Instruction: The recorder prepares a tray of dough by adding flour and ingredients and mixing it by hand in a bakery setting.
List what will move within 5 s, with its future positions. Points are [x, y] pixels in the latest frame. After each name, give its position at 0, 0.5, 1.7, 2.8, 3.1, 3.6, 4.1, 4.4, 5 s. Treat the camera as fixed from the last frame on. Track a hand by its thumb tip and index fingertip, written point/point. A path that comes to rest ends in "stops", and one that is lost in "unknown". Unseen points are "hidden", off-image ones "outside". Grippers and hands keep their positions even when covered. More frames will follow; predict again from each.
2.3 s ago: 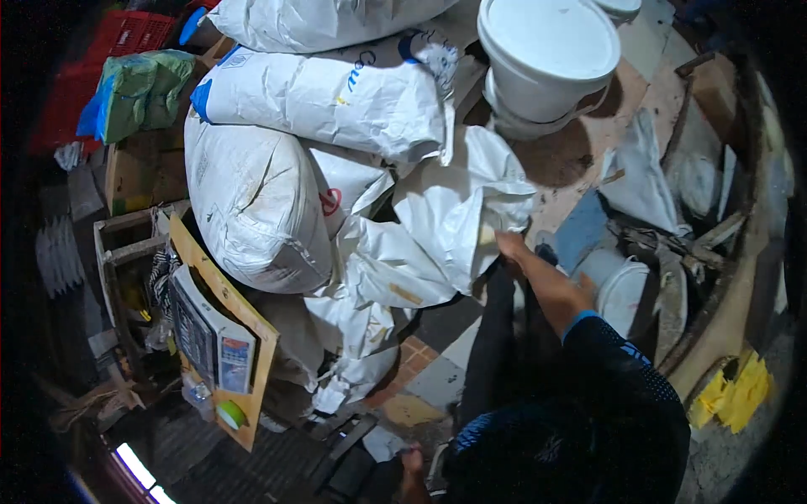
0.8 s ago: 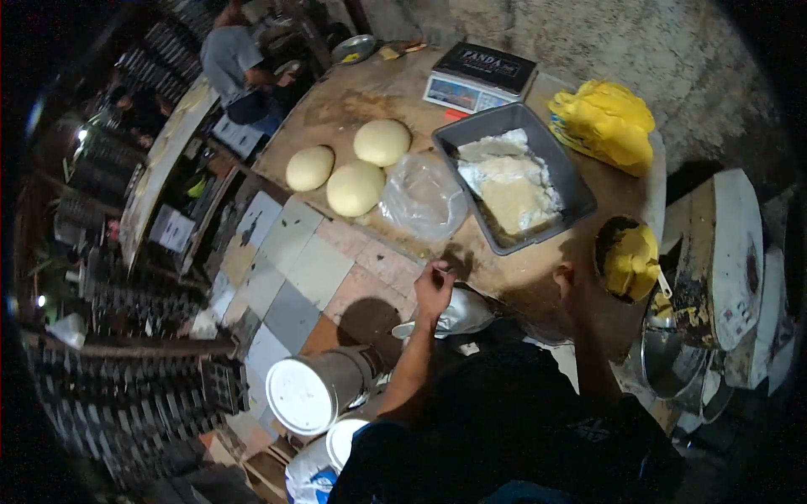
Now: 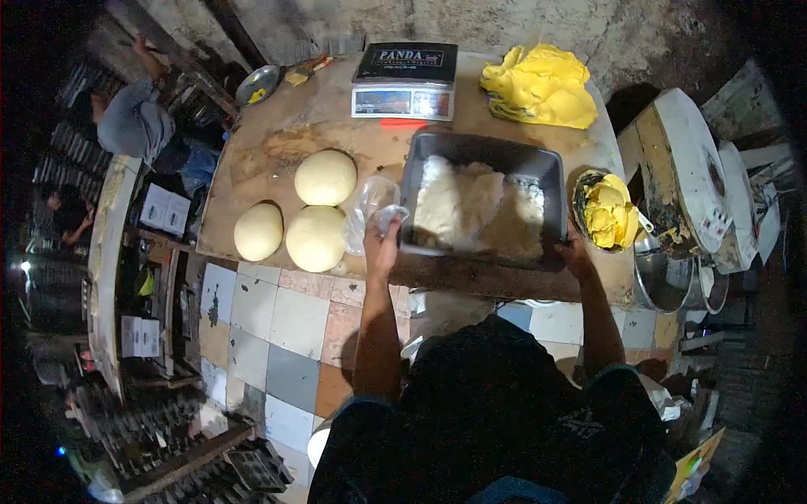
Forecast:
gray plastic mixing tray: [483, 199] [474, 219] [475, 215] [470, 218] [465, 218] [474, 216] stops
clear plastic bag: [375, 212] [378, 257] [374, 255] stops
left hand: [396, 221]/[389, 211] [405, 245]/[396, 251] [404, 242]/[391, 248] [407, 243]/[399, 250] [406, 244]/[399, 254] [405, 244]/[397, 250] stops
right hand: [556, 244]/[554, 225] [515, 228]/[507, 196] [498, 205]/[488, 176] [468, 209]/[446, 198] [451, 254]/[431, 235] [462, 243]/[442, 228] [447, 229]/[427, 220] [464, 247]/[445, 243] [457, 273]/[446, 274]

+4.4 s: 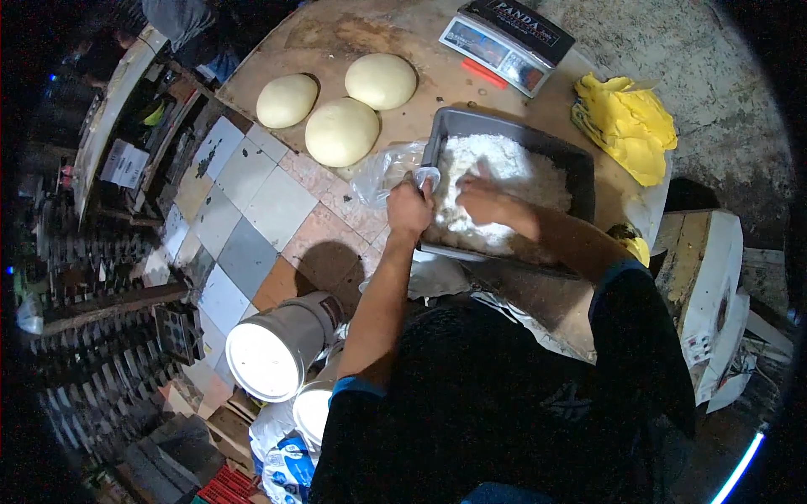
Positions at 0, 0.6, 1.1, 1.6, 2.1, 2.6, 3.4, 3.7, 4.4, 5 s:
right hand: [478, 216]/[462, 202] [459, 237]/[446, 232] [495, 239]/[472, 213] [491, 215]/[476, 192] [469, 204]/[464, 157] [502, 224]/[497, 185] [472, 234]/[455, 184] [484, 222]/[455, 192] [480, 214]/[469, 203] [509, 247]/[492, 235]

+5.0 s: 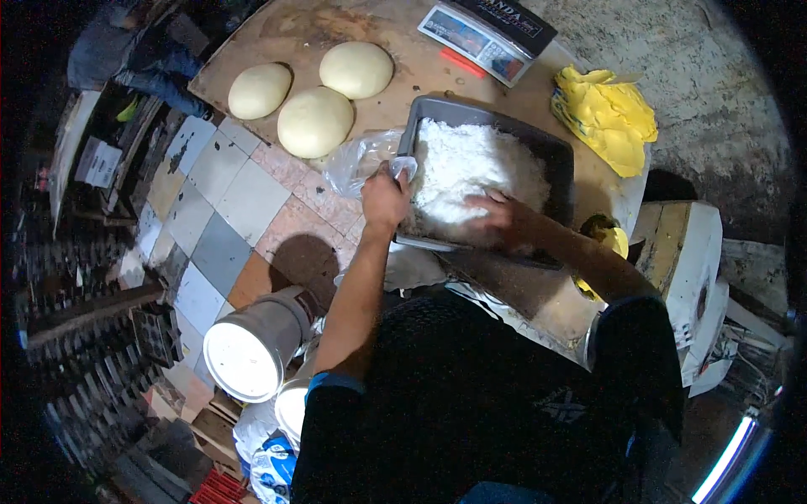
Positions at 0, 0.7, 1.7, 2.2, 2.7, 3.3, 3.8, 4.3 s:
right hand: [489, 237]/[471, 225] [470, 199]/[472, 157] [445, 194]/[439, 154] [453, 173]/[464, 146] [437, 184]/[436, 149] [474, 176]/[479, 148] [447, 183]/[452, 158] [518, 176]/[522, 162]

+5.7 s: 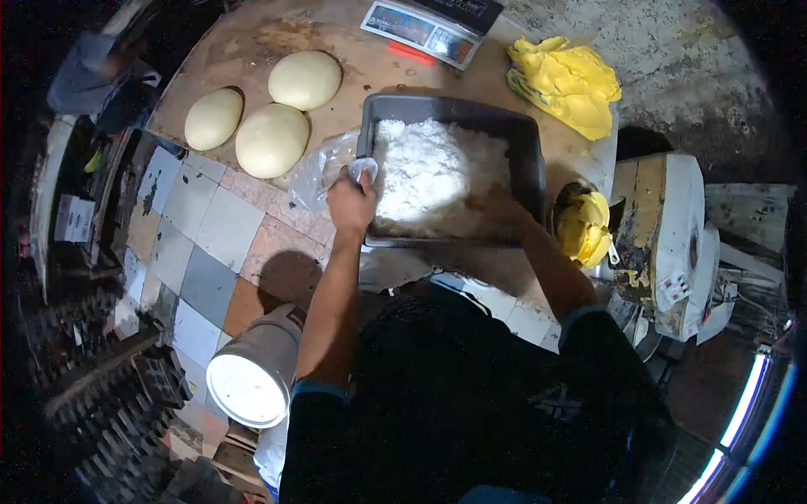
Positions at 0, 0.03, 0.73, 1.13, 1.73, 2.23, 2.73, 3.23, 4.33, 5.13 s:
right hand: [477, 206]/[484, 185] [476, 203]/[485, 187] [436, 203]/[445, 166] [445, 212]/[442, 169] [450, 223]/[431, 186] [474, 214]/[458, 192] [460, 208]/[443, 170] [426, 195]/[415, 156] [434, 209]/[421, 191] [424, 211]/[404, 197]

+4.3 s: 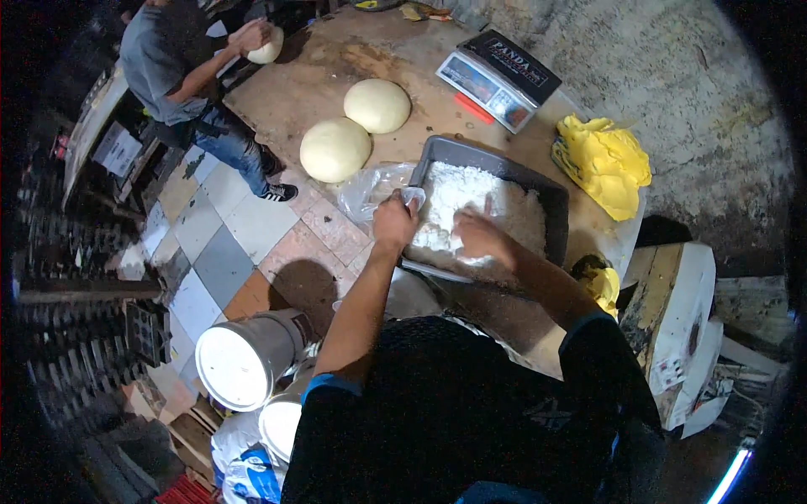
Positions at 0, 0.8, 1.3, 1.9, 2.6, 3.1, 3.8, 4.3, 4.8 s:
right hand: [463, 252]/[456, 233] [454, 251]/[439, 234] [434, 221]/[443, 182] [416, 219]/[417, 186] [470, 216]/[459, 205] [435, 202]/[435, 179] [475, 212]/[479, 195] [495, 208]/[501, 203] [485, 207]/[490, 198]

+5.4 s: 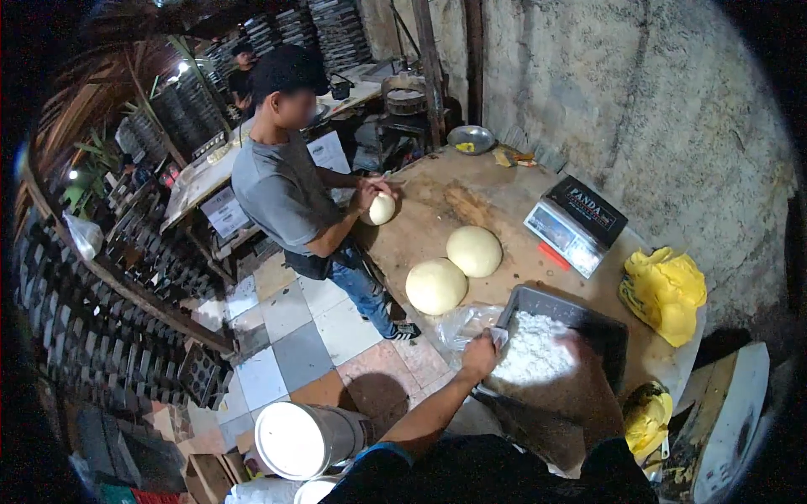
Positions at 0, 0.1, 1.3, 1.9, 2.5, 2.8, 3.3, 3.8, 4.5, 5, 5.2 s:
right hand: [563, 342]/[560, 334] [559, 343]/[556, 336] [560, 375]/[568, 343] [531, 358]/[534, 334] [520, 372]/[526, 337] [512, 360]/[521, 326] [508, 350]/[511, 330] [535, 363]/[535, 345] [517, 387]/[505, 374] [532, 382]/[524, 367] [521, 373]/[519, 352]

